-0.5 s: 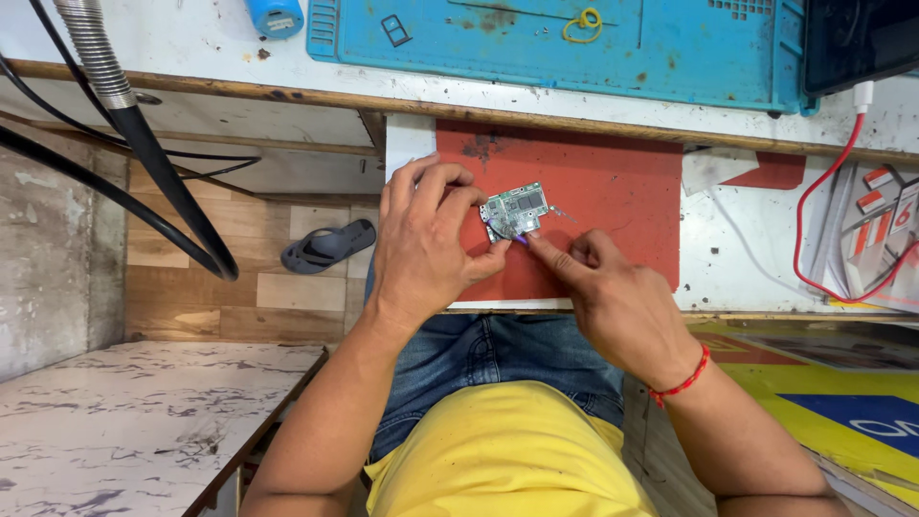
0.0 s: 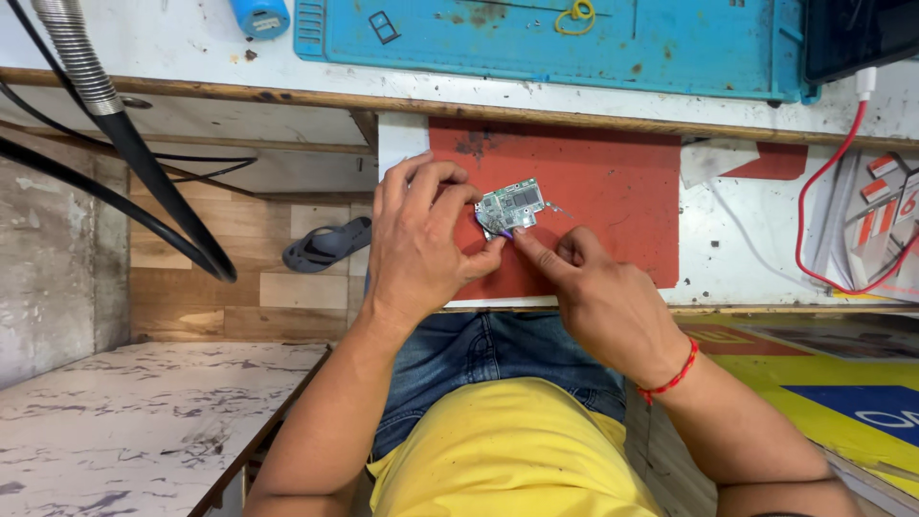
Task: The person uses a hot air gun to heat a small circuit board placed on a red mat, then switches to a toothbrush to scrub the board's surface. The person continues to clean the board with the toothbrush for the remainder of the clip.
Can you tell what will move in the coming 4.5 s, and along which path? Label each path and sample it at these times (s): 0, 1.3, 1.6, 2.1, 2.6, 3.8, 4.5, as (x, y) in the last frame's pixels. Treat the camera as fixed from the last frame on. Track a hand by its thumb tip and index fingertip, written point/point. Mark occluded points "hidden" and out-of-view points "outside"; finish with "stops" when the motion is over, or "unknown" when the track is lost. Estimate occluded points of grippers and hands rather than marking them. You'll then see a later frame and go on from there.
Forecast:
purple and teal toothbrush: (507, 233) (513, 201) (527, 182) (538, 185) (533, 188) (538, 191) (523, 201)
right hand: (576, 264)/(532, 218) (566, 251)/(525, 206) (564, 246)/(527, 204) (577, 254)/(540, 209) (576, 253)/(535, 207) (574, 254)/(537, 209) (565, 254)/(527, 211)

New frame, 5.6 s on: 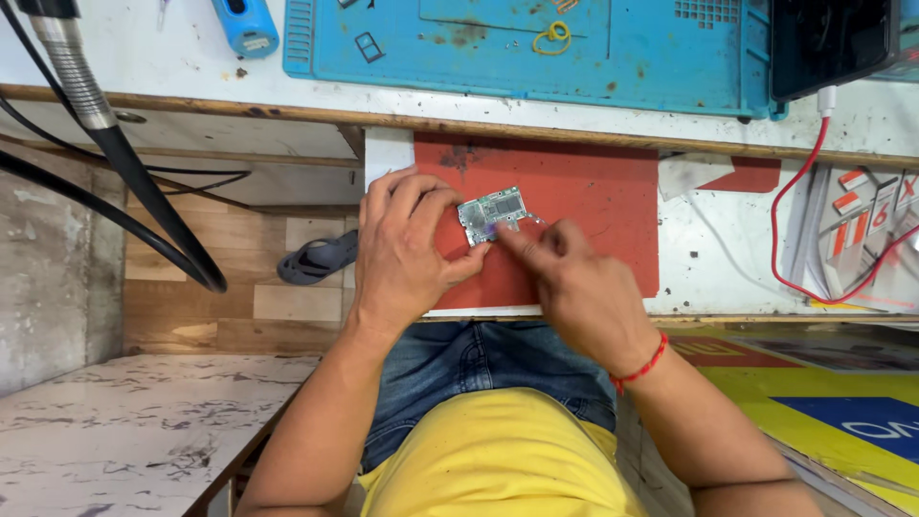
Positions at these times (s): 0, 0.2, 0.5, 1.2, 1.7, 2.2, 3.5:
purple and teal toothbrush: (492, 230) (499, 210) (503, 219) (656, 200) (665, 234) stops
black hot air gun with hose: (57, 29) (57, 29) (57, 29) outside (472, 277) (385, 393) (374, 262)
left hand: (476, 248)/(455, 203) (475, 251)/(453, 205) (475, 251)/(449, 203) outside (426, 379)/(380, 356) (457, 342)/(457, 282) (421, 250)/(421, 220)
right hand: (549, 262)/(511, 221) (546, 259)/(508, 217) (560, 252)/(532, 209) (655, 219)/(674, 193) (542, 240)/(548, 221) (475, 317)/(490, 267) (522, 229)/(489, 189)

